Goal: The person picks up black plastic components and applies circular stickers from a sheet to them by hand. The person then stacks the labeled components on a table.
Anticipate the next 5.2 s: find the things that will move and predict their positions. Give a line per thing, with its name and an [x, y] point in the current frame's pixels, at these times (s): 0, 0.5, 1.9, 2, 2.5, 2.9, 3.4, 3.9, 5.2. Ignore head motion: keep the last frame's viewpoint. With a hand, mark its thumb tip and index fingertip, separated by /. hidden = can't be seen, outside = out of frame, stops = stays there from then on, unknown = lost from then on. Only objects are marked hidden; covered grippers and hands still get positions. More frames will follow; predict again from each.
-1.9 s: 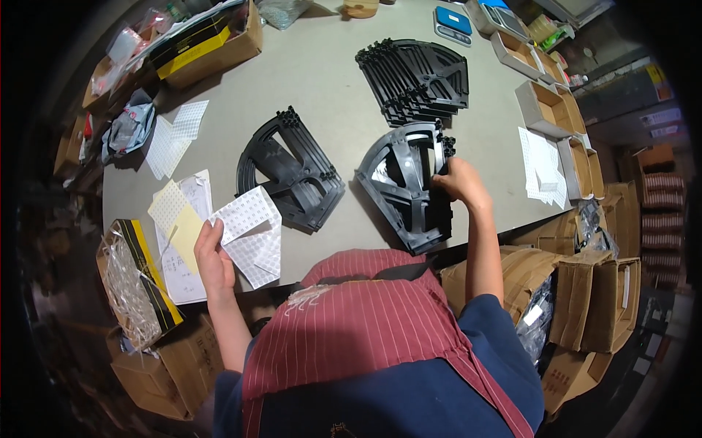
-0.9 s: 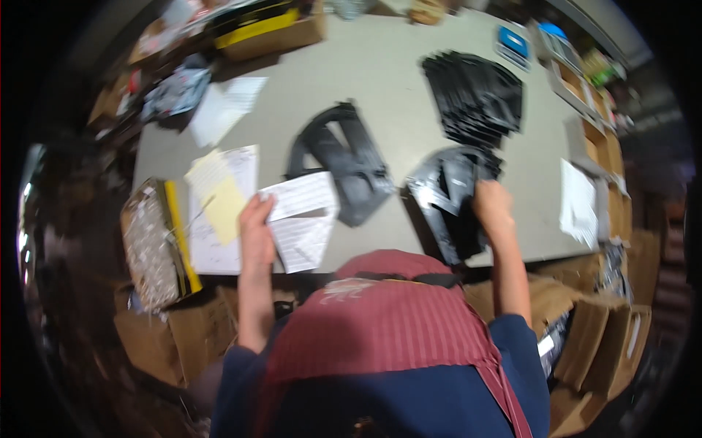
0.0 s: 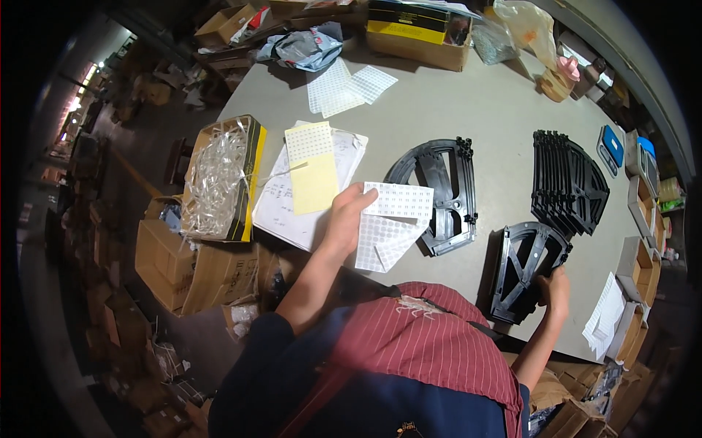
white sticker sheet: [391, 222] [408, 230] [391, 237] [398, 237] [414, 241] [430, 237] [393, 245] [382, 242] [382, 242]
black fan-shaped plastic component: [432, 192] [432, 192] [427, 189] [429, 179] [523, 271] [532, 253] [532, 253] [532, 253] hidden
black fan-shaped plastic component: hidden hidden hidden hidden [435, 182] [435, 182] [435, 182] [437, 194] [545, 252]
left hand: [373, 193]/[382, 190] [395, 206]/[399, 202] [380, 209]/[387, 212] [385, 208]/[391, 209] [398, 208]/[406, 211] [426, 216]/[421, 219] [387, 214]/[389, 221] [377, 212]/[378, 220] [374, 213]/[375, 219]
right hand: [541, 278]/[553, 275] [514, 237]/[521, 226] [428, 189]/[447, 188] [437, 184]/[457, 186] [525, 261]/[537, 275] [452, 230]/[453, 213] [428, 199]/[427, 193] [436, 181]/[454, 180] [440, 179]/[448, 168]

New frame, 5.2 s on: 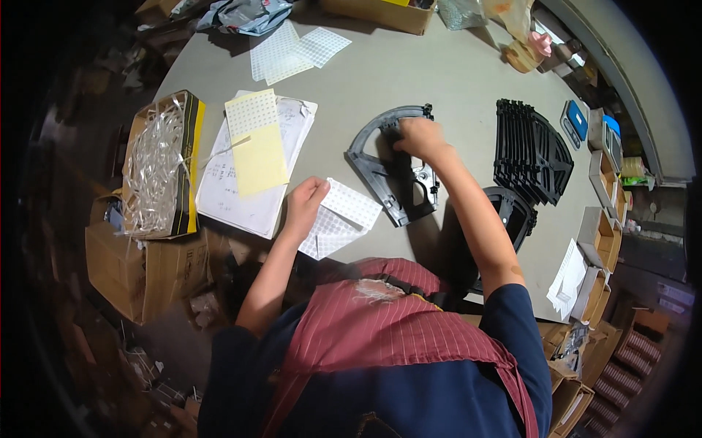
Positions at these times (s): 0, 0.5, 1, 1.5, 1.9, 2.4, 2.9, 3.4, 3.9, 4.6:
white sticker sheet: [338, 218] [333, 220] [381, 215] [374, 230] [354, 221] [265, 171] [269, 154] stops
black fan-shaped plastic component: [395, 162] [432, 168] [503, 219] [503, 219] [503, 219] [503, 219] hidden hidden hidden hidden
black fan-shaped plastic component: hidden [401, 149] [401, 149] [401, 149] [397, 157] [388, 152] [482, 221] [484, 231] [484, 231] [492, 224]
stack of black plastic components: [502, 230] [502, 230] [502, 230] [502, 230] [502, 230] [502, 230] [502, 230] [502, 230] [503, 250] [511, 243]
left hand: [327, 186]/[328, 193] [319, 186]/[322, 191] [372, 182]/[369, 186] [370, 192]/[369, 195] [335, 186]/[334, 191] [237, 159]/[233, 153] [316, 178]/[317, 165] [452, 231]/[447, 215] [454, 238]/[447, 226] [454, 223]/[447, 226]
right hand: [397, 146]/[405, 135] [438, 169]/[458, 177] [464, 209]/[474, 205] [396, 199]/[390, 184] [399, 142]/[401, 138] [383, 153]/[405, 148] [489, 211]/[499, 224] [514, 243]/[514, 253] [503, 256]/[500, 262] [495, 264]/[508, 260]

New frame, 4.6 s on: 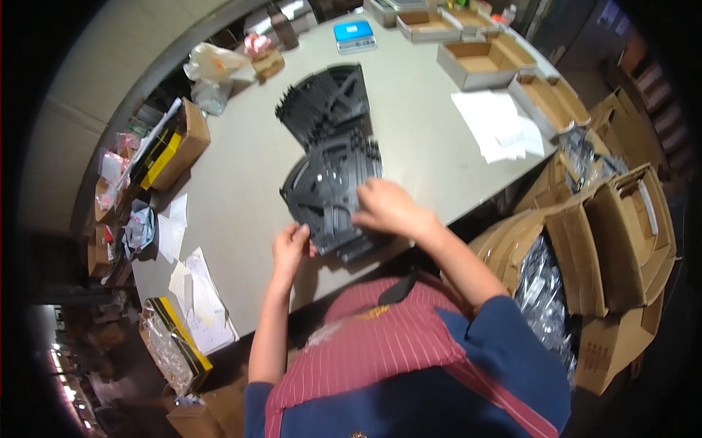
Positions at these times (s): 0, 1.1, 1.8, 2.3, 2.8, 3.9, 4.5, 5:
black fan-shaped plastic component: [326, 197] [328, 207] [327, 209] [325, 208] [327, 206] [321, 206] [310, 210] [308, 207]
left hand: [306, 228]/[310, 234] [311, 229]/[315, 234] [311, 232]/[316, 240] [311, 230]/[323, 239] [314, 234]/[319, 240] [309, 237]/[310, 238] [301, 245]/[301, 241] [308, 239]/[304, 232]
right hand: [357, 217]/[369, 200] [367, 223]/[368, 209] [372, 218]/[371, 205] [395, 217]/[391, 212] [388, 224]/[381, 215] [375, 202]/[375, 195] [365, 203]/[362, 194] [363, 199]/[360, 195]

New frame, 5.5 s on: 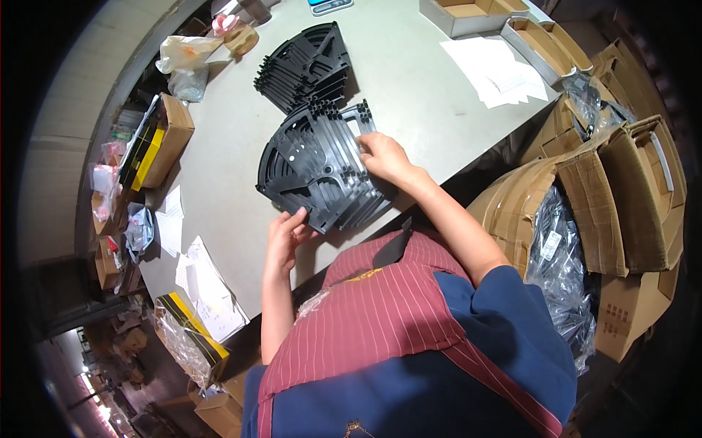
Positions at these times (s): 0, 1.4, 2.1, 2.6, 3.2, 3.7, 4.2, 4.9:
black fan-shaped plastic component: [301, 175] [315, 176] [316, 171] [313, 166] [322, 165] [318, 166] [318, 166] [313, 162]
stack of black plastic components: [321, 169] [329, 170] [333, 164] [330, 158] [338, 159] [332, 160] stops
left hand: [303, 209]/[306, 209] [305, 200]/[304, 192] [307, 190]/[309, 181] [304, 192]/[305, 178] [319, 191]/[322, 182] [312, 183]/[321, 182] [298, 180]/[301, 187] [287, 177]/[300, 187]
right hand: [365, 153]/[361, 145] [383, 163]/[378, 146] [396, 150]/[386, 143] [393, 153]/[386, 144] [397, 149]/[393, 138] [376, 169]/[372, 159] [369, 170]/[365, 160] [372, 170]/[366, 159]

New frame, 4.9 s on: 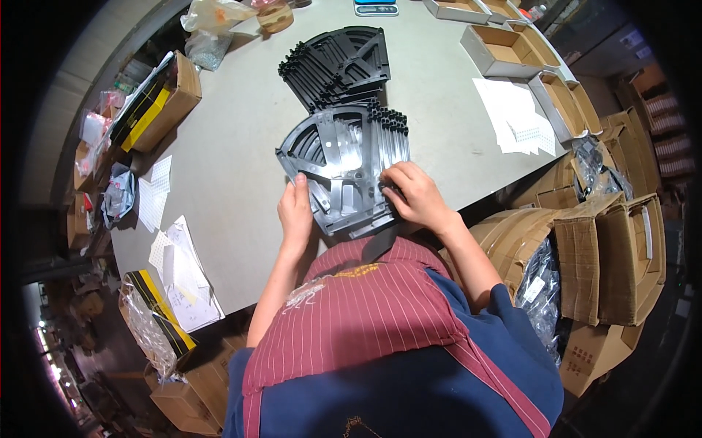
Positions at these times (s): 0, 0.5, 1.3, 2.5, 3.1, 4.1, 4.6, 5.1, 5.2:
black fan-shaped plastic component: [330, 169] [328, 164] [332, 172] [332, 181] [332, 179] [196, 143] [188, 139] stops
stack of black plastic components: [346, 169] [345, 167] [348, 171] [346, 176] [347, 175] [206, 141] [200, 139] stops
left hand: [298, 177]/[307, 189] [293, 175]/[305, 191] [315, 184]/[300, 204] [325, 202]/[310, 223] [325, 204]/[328, 198] [190, 165]/[204, 161] [179, 244]/[188, 235] outside outside
right hand: [390, 192]/[388, 179] [389, 192]/[386, 180] [396, 200]/[388, 186] [388, 201]/[383, 189] [387, 178]/[412, 153] [235, 133]/[250, 118] [270, 155]/[267, 154] [268, 167]/[264, 166] [269, 168]/[265, 168]

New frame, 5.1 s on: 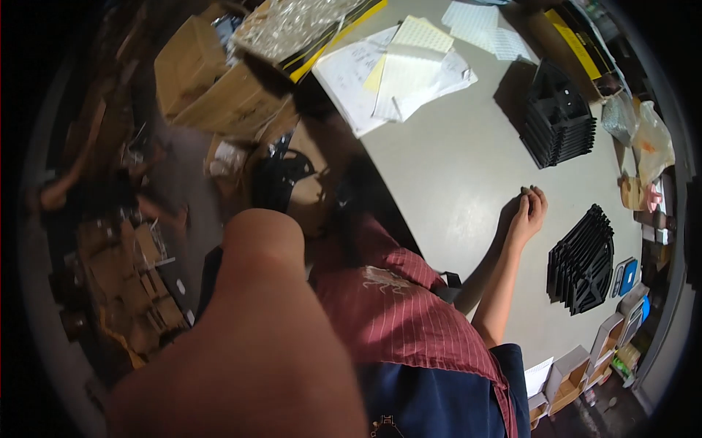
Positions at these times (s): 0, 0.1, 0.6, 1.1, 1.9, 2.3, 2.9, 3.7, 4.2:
tied bundle of black plastic components: hidden hidden hidden hidden [293, 175] [442, 235] [491, 229] [497, 223] [498, 224]
stack of black plastic components: [581, 261] [581, 261] [581, 261] [581, 261] [581, 261] [581, 261] [581, 261] [581, 261] [603, 261]
left hand: outside outside [129, 212]/[145, 227] [372, 187]/[365, 164] [206, 202]/[226, 153] [383, 80]/[419, 116] [456, 224]/[455, 187] [473, 223]/[463, 197] [469, 223]/[465, 182]
right hand: [526, 199]/[526, 193] [524, 200]/[524, 194] [504, 207]/[507, 193] [486, 211]/[494, 189] [459, 196]/[451, 176] [505, 243]/[496, 215] [519, 253]/[522, 243] [511, 245]/[524, 244] [548, 252]/[568, 261]

